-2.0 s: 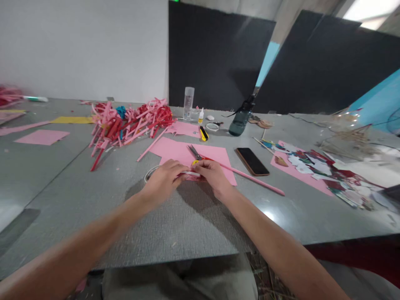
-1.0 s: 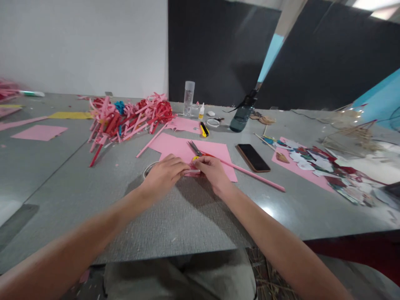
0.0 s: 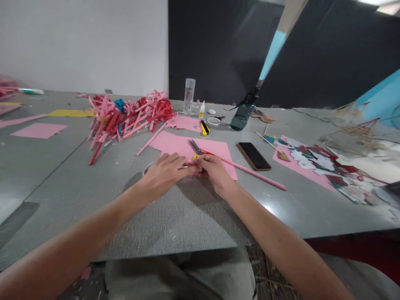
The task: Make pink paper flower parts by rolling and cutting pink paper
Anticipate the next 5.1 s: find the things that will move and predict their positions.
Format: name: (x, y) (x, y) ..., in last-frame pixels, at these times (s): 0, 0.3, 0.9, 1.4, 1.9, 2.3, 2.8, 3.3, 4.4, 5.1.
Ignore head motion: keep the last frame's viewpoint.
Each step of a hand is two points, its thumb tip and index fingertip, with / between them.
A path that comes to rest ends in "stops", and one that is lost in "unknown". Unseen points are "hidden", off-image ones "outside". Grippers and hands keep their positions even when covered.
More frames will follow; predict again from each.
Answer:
curled pink paper strip: (191, 168) (192, 168) (192, 166) (192, 161) stops
white tape roll: (148, 169) (148, 169) hidden hidden hidden hidden hidden (169, 175) (166, 179) (166, 181)
left hand: (183, 171)/(195, 169) (183, 171)/(196, 169) (185, 172)/(192, 167) (180, 165)/(183, 164) (182, 164)/(179, 165) (181, 164)/(177, 165) (185, 169)/(179, 165) (183, 159)/(185, 164) (183, 166)/(186, 169) (184, 166)/(183, 166)
right hand: (193, 160)/(197, 165) (193, 160)/(197, 165) (194, 158)/(196, 163) (198, 155)/(200, 159) (199, 155)/(201, 159) (199, 155)/(200, 159) (200, 155)/(201, 157) (199, 156)/(200, 156) (202, 157)/(203, 159) (200, 158)/(203, 162)

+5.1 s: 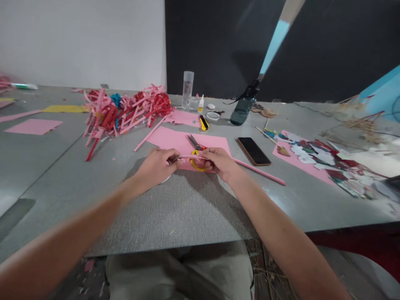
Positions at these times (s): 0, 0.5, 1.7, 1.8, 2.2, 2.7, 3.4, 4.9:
curled pink paper strip: (193, 157) (192, 160) (194, 161) (194, 161) (192, 160) (190, 163) (189, 166) (192, 162)
white tape roll: (164, 177) (162, 179) (165, 180) (165, 180) (165, 179) (165, 180) hidden (158, 171)
left hand: (182, 162)/(181, 161) (180, 161)/(180, 163) (179, 168)/(180, 167) (179, 168)/(180, 167) (180, 166)/(180, 166) (183, 163)/(185, 165) (185, 171)/(186, 169) (172, 149)/(169, 154)
right hand: (199, 154)/(201, 157) (197, 156)/(198, 160) (203, 155)/(203, 155) (203, 156)/(202, 155) (202, 159)/(201, 156) (198, 164)/(201, 159) (194, 170)/(194, 172) (195, 163)/(192, 167)

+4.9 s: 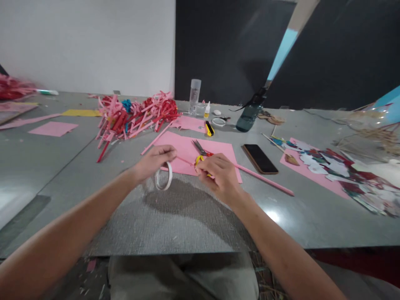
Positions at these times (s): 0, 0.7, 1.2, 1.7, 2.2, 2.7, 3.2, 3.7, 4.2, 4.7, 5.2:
white tape roll: (164, 176) (142, 143) (141, 135) (150, 137) stops
left hand: (178, 154)/(175, 159) (129, 137)/(131, 133) (132, 139)/(125, 130) (137, 143)/(130, 147) unknown
right hand: (201, 169)/(197, 173) (200, 167)/(198, 168) (199, 166)/(197, 167) (198, 168)/(197, 167) (199, 167)/(197, 167) (198, 167)/(196, 166) (194, 170)/(194, 167) (192, 174)/(195, 163) (192, 175)/(195, 172) (196, 177)/(196, 174) (196, 176)/(200, 179)

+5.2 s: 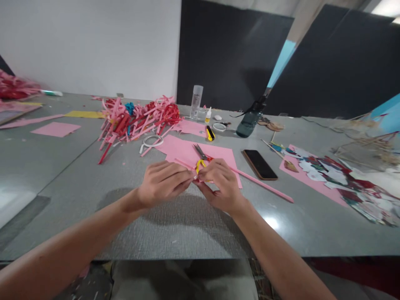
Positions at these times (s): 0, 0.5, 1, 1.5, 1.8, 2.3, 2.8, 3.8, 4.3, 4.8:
curled pink paper strip: (196, 179) (196, 178) (195, 177) (195, 179) (195, 180) (196, 179) (195, 175) (207, 169) stops
left hand: (189, 179)/(192, 177) (189, 179)/(192, 180) (190, 178)/(193, 177) (190, 178)/(192, 180) (190, 179)/(191, 181) (192, 179)/(192, 180) (193, 172)/(191, 179) (200, 191)/(206, 193) (202, 199)/(204, 197) (199, 199)/(206, 201)
right hand: (197, 180)/(201, 183) (200, 179)/(203, 185) (198, 179)/(202, 180) (198, 181)/(197, 182) (200, 182)/(198, 183) (200, 181)/(200, 184) (199, 177)/(199, 180) (207, 168)/(209, 170) stops

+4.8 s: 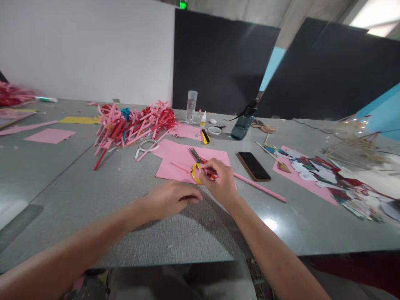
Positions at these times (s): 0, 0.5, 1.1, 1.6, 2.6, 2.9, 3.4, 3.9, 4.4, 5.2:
curled pink paper strip: (202, 172) (202, 172) (201, 172) (201, 172) (199, 175) (197, 174) (192, 182) (190, 176) (187, 171) (188, 177)
left hand: (194, 202)/(201, 204) (200, 276)/(209, 270) (195, 283)/(206, 275) (205, 251)/(207, 248) (194, 180)/(194, 181) (194, 181)/(194, 181) (188, 182)/(185, 189) (186, 179)/(182, 186) (180, 167)/(177, 161) (185, 178)/(184, 179)
right hand: (202, 172)/(202, 173) (200, 172)/(201, 173) (201, 172)/(201, 172) (201, 172)/(201, 172) (202, 162)/(200, 169) (202, 161)/(197, 164) (196, 164)/(191, 171) (189, 177)/(188, 170) (199, 168)/(195, 165) (190, 173)/(189, 172)

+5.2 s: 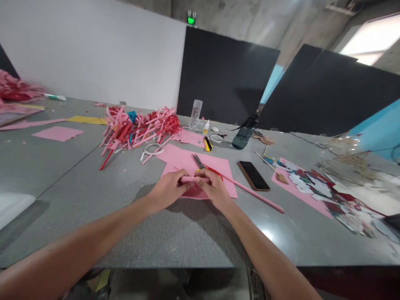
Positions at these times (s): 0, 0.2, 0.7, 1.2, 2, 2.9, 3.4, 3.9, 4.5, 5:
curled pink paper strip: (193, 183) (193, 191) (193, 192) (196, 194) (198, 184) (198, 198) (192, 178) (181, 184) (190, 177) (191, 176)
long rolled pink paper stick: (248, 190) (248, 190) (248, 190) (248, 190) (248, 190) (252, 193) (231, 177) (230, 177) (237, 171) (242, 173)
left hand: (190, 184)/(189, 185) (190, 177)/(185, 185) (193, 188)/(197, 177) (189, 182)/(189, 186) unknown
right hand: (195, 179)/(194, 178) (196, 184)/(193, 177) (196, 183)/(196, 189) (197, 193)/(194, 178) (198, 188)/(198, 178) (227, 174)/(221, 173) (214, 170)/(210, 171) (210, 175)/(206, 176) (218, 171)/(215, 170) (222, 171)/(218, 170)

